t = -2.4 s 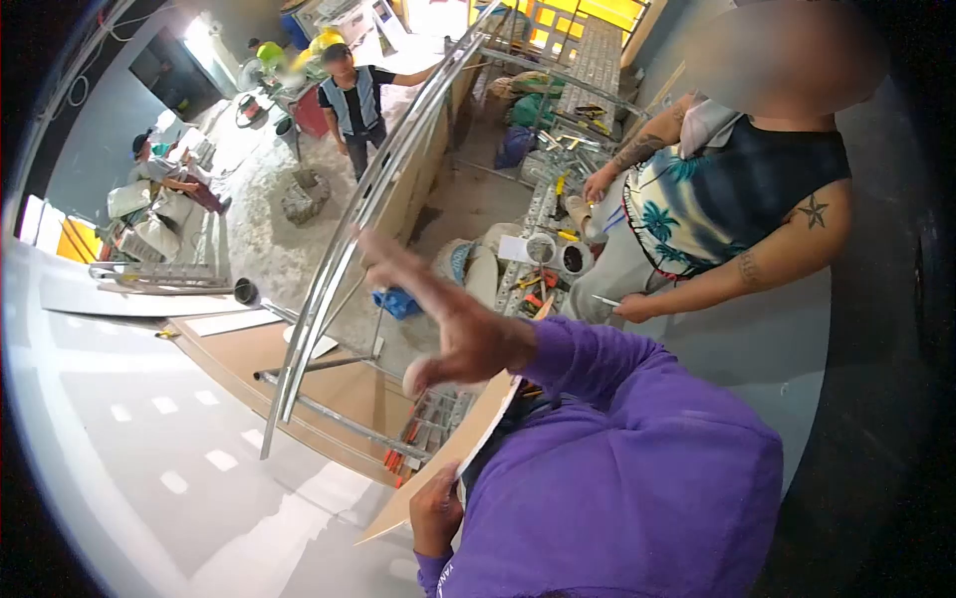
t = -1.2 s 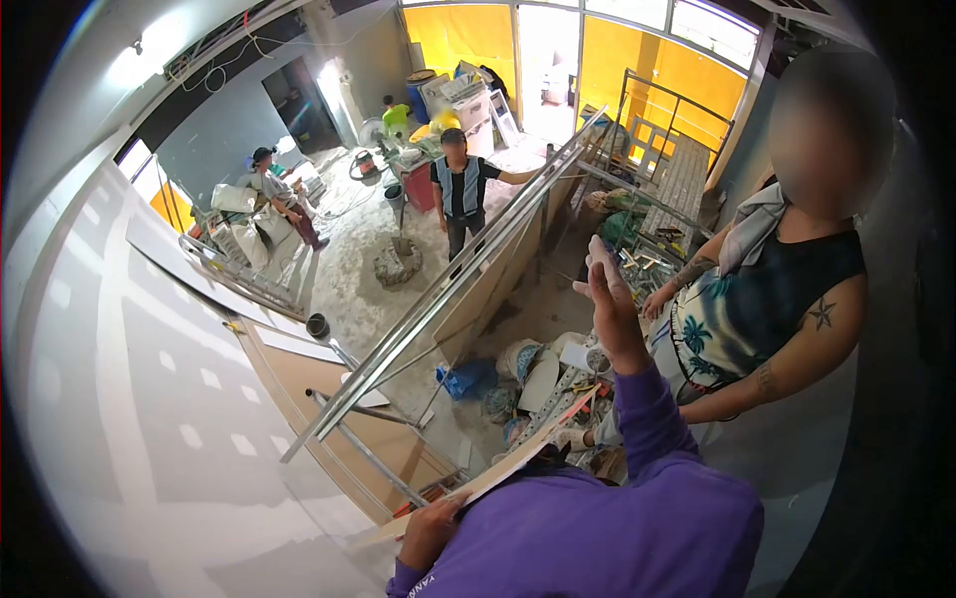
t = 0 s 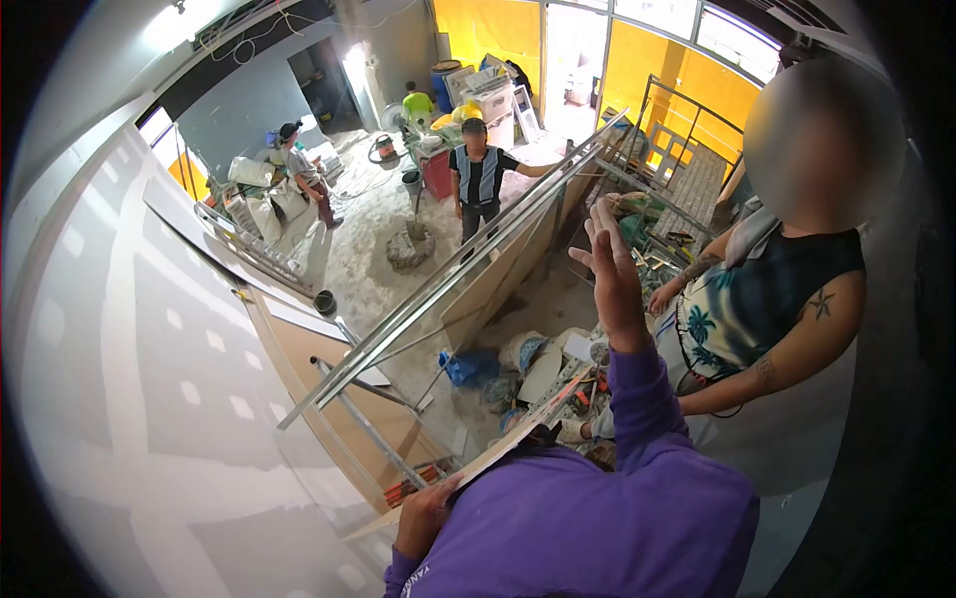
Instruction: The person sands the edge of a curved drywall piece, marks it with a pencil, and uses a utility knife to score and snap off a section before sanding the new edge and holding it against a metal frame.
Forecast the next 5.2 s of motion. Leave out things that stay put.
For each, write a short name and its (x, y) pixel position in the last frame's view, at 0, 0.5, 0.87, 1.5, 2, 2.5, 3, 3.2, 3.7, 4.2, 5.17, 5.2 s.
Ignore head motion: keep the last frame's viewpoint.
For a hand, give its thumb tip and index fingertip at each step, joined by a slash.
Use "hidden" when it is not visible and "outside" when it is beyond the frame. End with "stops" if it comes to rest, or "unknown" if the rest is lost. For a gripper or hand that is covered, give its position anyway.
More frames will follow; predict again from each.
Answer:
curved drywall piece with tan backing: (493, 453) (486, 459) (483, 460) (491, 451) (493, 443) (487, 439) (476, 442) (469, 446) (473, 443) (500, 432) (422, 495) (417, 499)
left hand: (448, 501)/(459, 474) (447, 512)/(452, 484) (444, 515)/(449, 485) (446, 507)/(452, 479) (450, 492)/(455, 471) (436, 489)/(448, 463) (433, 489)/(442, 465) (429, 491)/(437, 466) (427, 487)/(438, 462) (428, 481)/(444, 458) (404, 510)/(409, 494) (402, 511)/(408, 496)
right hand: (607, 232)/(602, 202) (580, 237)/(573, 205) (560, 233)/(552, 201) (537, 261)/(544, 242) (507, 300)/(519, 271) (638, 124)/(673, 101) (637, 114)/(678, 87) (607, 126)/(645, 97) (517, 227)/(530, 168) (541, 300)/(544, 257) (428, 509)/(424, 481) (423, 518)/(420, 493)

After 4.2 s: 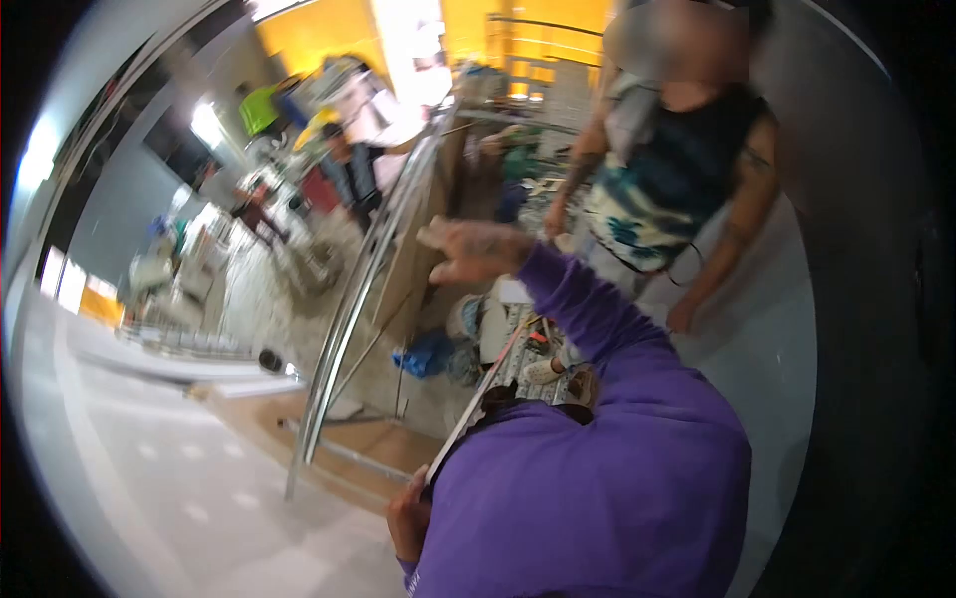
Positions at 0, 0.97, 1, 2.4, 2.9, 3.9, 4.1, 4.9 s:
curved drywall piece with tan backing: (465, 419) (425, 511) (423, 517) (436, 515) (444, 478) (420, 490) (409, 467) (431, 382)
left hand: (424, 495)/(426, 467) (418, 532)/(414, 515) (417, 534)/(413, 518) (429, 534)/(425, 516) (414, 530)/(409, 511) (399, 532)/(395, 510) (399, 516)/(390, 495) (425, 442)/(414, 432)
right hand: (438, 278)/(424, 233) (436, 523)/(419, 497) (437, 532)/(423, 509) (362, 560)/(346, 540) (375, 484)/(359, 457) (447, 459)/(440, 455) (427, 444)/(423, 435) (430, 355)/(397, 324)

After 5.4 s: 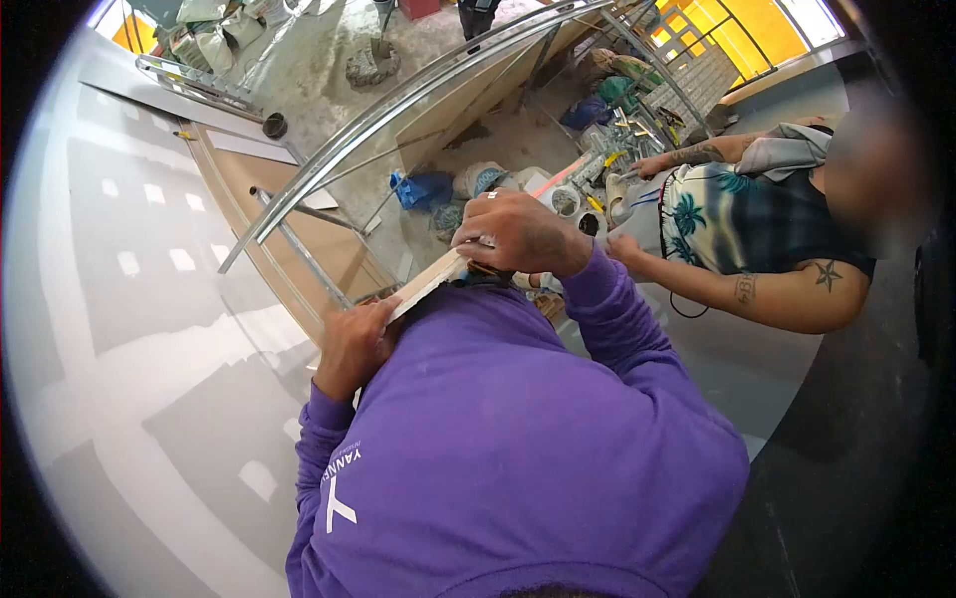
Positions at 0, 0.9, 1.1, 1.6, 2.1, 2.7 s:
left hand: (399, 320)/(398, 303) (380, 331)/(388, 311) (381, 329)/(389, 310) (373, 326)/(380, 308) (375, 331)/(385, 311) (380, 324)/(385, 306)
right hand: (466, 255)/(466, 247) (461, 261)/(471, 255) (467, 260)/(472, 254) (533, 216)/(533, 214) (465, 260)/(465, 251) (457, 255)/(467, 249)

